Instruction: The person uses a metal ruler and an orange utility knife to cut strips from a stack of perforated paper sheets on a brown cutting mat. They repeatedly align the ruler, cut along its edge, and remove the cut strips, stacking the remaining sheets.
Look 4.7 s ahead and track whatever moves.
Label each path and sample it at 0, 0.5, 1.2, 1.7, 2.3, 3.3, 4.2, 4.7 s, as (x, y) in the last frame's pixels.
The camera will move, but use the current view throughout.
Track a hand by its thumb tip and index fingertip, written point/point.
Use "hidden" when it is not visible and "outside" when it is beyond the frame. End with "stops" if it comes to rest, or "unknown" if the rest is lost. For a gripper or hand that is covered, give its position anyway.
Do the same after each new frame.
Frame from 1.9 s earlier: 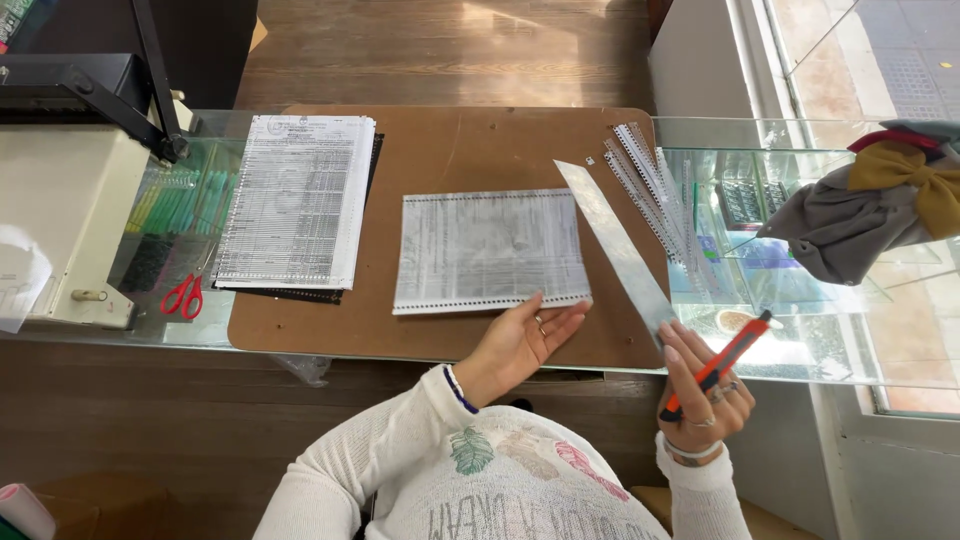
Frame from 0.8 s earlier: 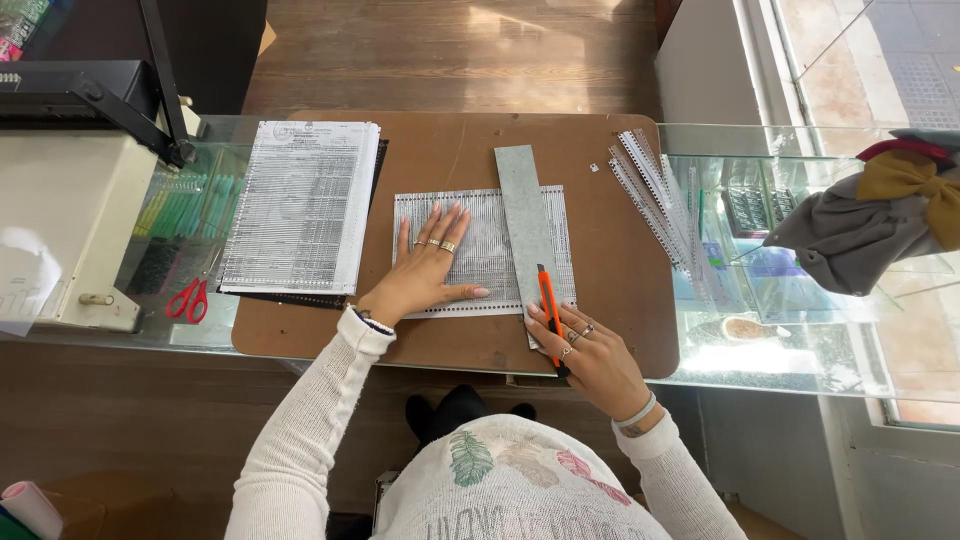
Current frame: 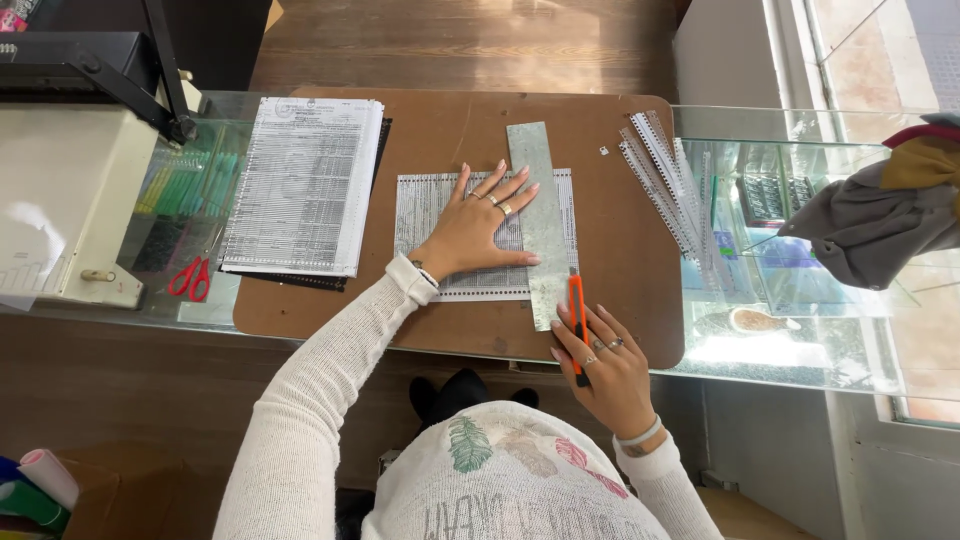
metal ruler: (540, 224) (548, 224) (561, 270) (627, 291) (629, 294) (619, 287) (611, 285) (610, 283)
orange utility knife: (578, 326) (580, 342) (620, 386) (718, 412) (713, 417) (691, 408) (674, 403) (664, 405)
left hand: (540, 264)/(536, 189) (551, 268)/(545, 187) (492, 247)/(463, 175) (489, 244)/(459, 179) (487, 244)/(462, 181) (490, 246)/(460, 178) stops
right hand: (553, 348)/(549, 323) (552, 365)/(551, 341) (600, 374)/(590, 378) (675, 391)/(670, 399) (672, 402)/(667, 405) (651, 392)/(647, 397) (636, 392)/(634, 397) (634, 398)/(627, 397)

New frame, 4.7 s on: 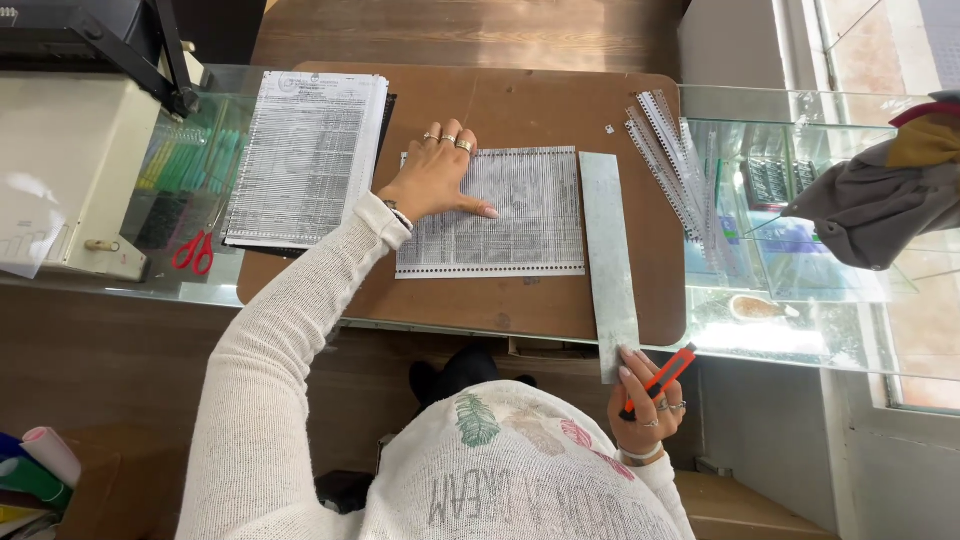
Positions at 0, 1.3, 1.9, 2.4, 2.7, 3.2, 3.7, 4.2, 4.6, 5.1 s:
metal ruler: (609, 262) (612, 265) (608, 267) (607, 269) (603, 268) (601, 267) (602, 268) (602, 267) (620, 256) (635, 212)
orange utility knife: (658, 382) (664, 381) (659, 381) (655, 381) (651, 380) (650, 379) (650, 381) (650, 380) (674, 369) (713, 335)
perforated printed paper sheet: (489, 212) (491, 216) (488, 217) (487, 217) (488, 217) (489, 219) (490, 219) (487, 220) (500, 241) (486, 195)
left hand: (495, 224)/(467, 153) (454, 209)/(415, 155) (450, 210)/(416, 171) (458, 215)/(424, 131) (466, 222)/(432, 138) (469, 234)/(435, 136) (470, 235)/(435, 142) (471, 237)/(443, 164) (461, 194)/(446, 186) (441, 255)/(447, 224)
right hand: (630, 375)/(622, 374) (640, 375)/(625, 373) (635, 375)/(622, 375) (628, 371)/(620, 372) (626, 371)/(619, 371) (626, 372)/(617, 372) (627, 373)/(617, 372) (630, 370)/(618, 372) (666, 363)/(640, 357) (665, 322)/(657, 316)

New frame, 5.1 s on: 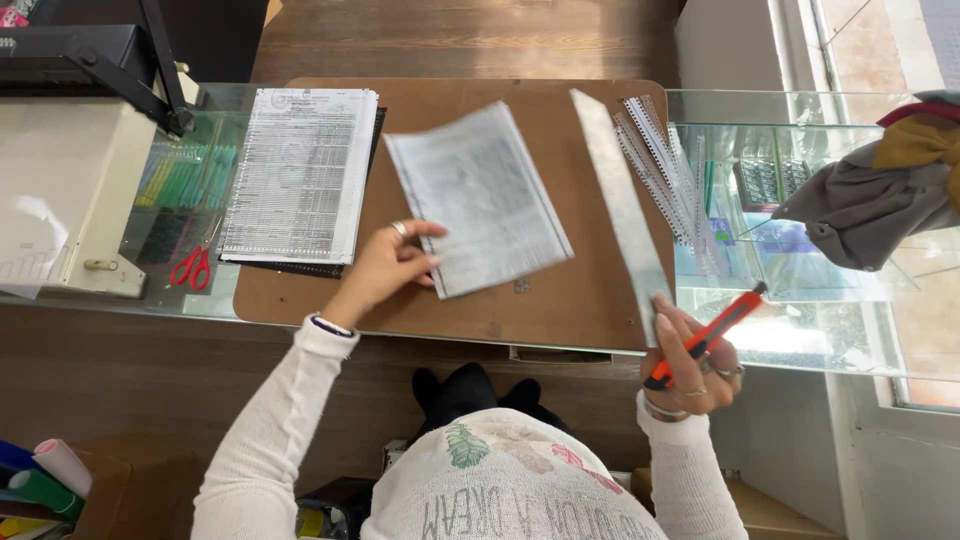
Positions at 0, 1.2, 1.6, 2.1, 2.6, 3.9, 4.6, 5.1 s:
metal ruler: (624, 214) (542, 219) (547, 215) stops
orange utility knife: (705, 336) (579, 320) (580, 333) (600, 342) stops
perforated printed paper sheet: (480, 199) (504, 209) stops
left hand: (436, 261)/(442, 229) (521, 249)/(504, 175) (544, 237)/(538, 153) (542, 252)/(533, 153) (544, 257)/(533, 154) (541, 262)/(534, 147) (545, 265)/(534, 153) (549, 264)/(533, 155)
right hand: (657, 325)/(649, 318) (547, 333)/(548, 317) (547, 347)/(552, 327) (563, 349)/(566, 333) (566, 348)/(568, 334) (568, 348)/(568, 332) (564, 348)/(569, 328) (553, 363)/(567, 333)

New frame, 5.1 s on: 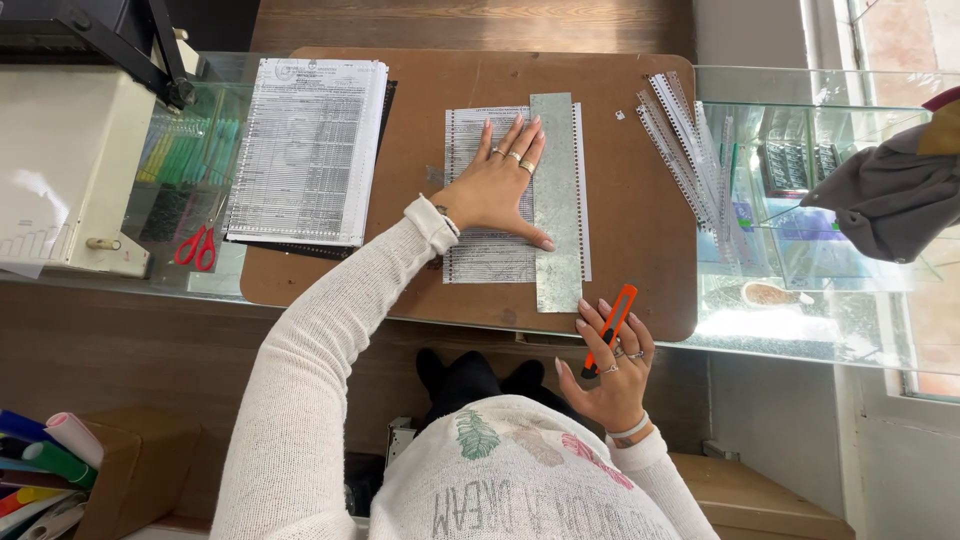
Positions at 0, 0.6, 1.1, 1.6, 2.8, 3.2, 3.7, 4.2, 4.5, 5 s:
metal ruler: (557, 199) (559, 205) (560, 207) (555, 207) (550, 206) (548, 207) (547, 208) (536, 217) (526, 216) (527, 216)
orange utility knife: (610, 330) (606, 131) (585, 133) (577, 188) (590, 277) (654, 256) (675, 184) (564, 83) (575, 79) (638, 67)
perforated paper strip: hidden hidden hidden hidden (575, 193) (607, 171) (612, 167) (627, 196) (624, 182) (657, 183)
left hand: (555, 253)/(542, 138) (561, 262)/(555, 144) (559, 267)/(556, 148) (552, 267)/(552, 145) (551, 267)/(545, 147) (550, 266)/(545, 148) (545, 267)/(542, 148) (531, 269)/(534, 149) (521, 273)/(524, 150) (523, 273)/(525, 150)
right hand: (558, 354)/(573, 324) (596, 153)/(601, 107) (581, 153)/(584, 112) (573, 219)/(578, 174) (596, 305)/(596, 261) (646, 287)/(658, 241) (658, 234)/(639, 213) (541, 137)/(554, 116) (557, 127)/(561, 115) (596, 122)/(613, 83)

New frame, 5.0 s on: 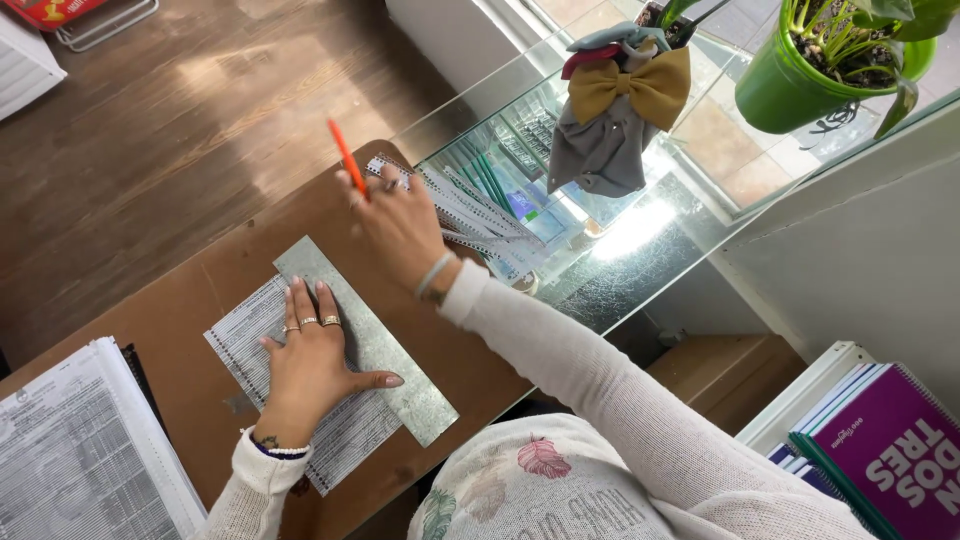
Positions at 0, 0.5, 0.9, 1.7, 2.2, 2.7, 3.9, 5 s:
metal ruler: (366, 339) (368, 332) (404, 342) (409, 338) (412, 335) (408, 332) (408, 315) (407, 311)
orange utility knife: (350, 162) (413, 406) (480, 406) (511, 389) (525, 383) (527, 376) (525, 378) (523, 368)
perforated printed paper sheet: (312, 370) (312, 370) (317, 369) (319, 365) (311, 360) (315, 360) (194, 390) (301, 405)
perforated paper strip: (444, 234) (423, 229) stops
left hand: (402, 388)/(318, 287) (334, 357)/(279, 294) (275, 365)/(203, 298) (318, 372)/(230, 298) (319, 366)/(230, 290) (316, 366)/(255, 298) (131, 446)/(115, 436) (355, 462)/(382, 453)
right hand: (355, 226)/(341, 188) (450, 439)/(389, 421) (481, 419)/(455, 423) (491, 405)/(480, 403) (510, 405)/(485, 394) (507, 395)/(488, 385) (497, 386)/(494, 387) (498, 379)/(493, 381)

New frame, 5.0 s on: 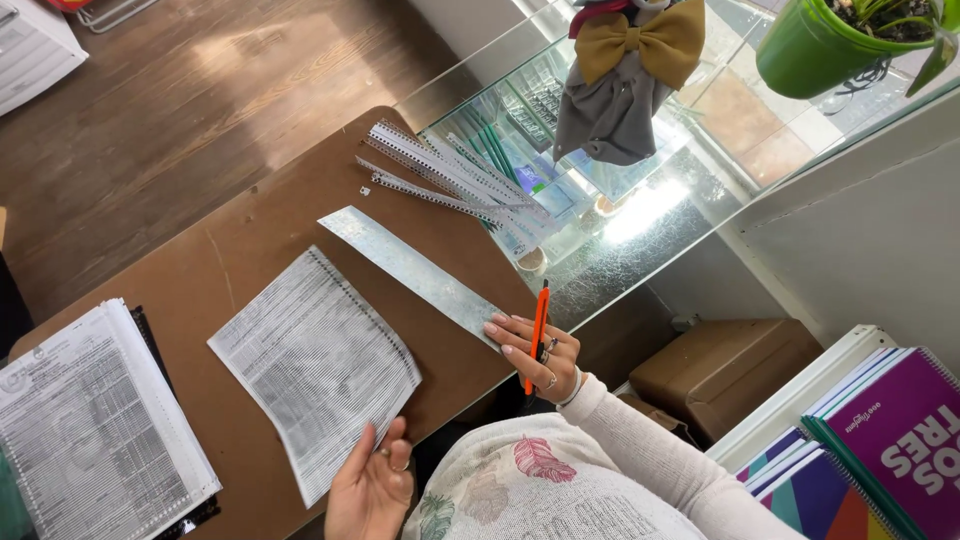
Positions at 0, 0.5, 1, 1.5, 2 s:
metal ruler: (420, 279) (393, 265) (340, 307) (339, 311) (360, 314)
orange utility knife: (535, 339) (525, 338) (424, 356) (420, 364) (452, 368)
perforated printed paper sheet: (315, 370) (348, 339) (350, 331) stops
left hand: (367, 430)/(394, 423) (397, 388)/(431, 390) (323, 381)/(334, 368) (348, 337)/(310, 294) (359, 322)/(312, 282)
right hand: (509, 350)/(505, 351) (483, 353)/(482, 352) (403, 379)/(401, 379) (412, 402)/(400, 385) (434, 410)/(426, 387)

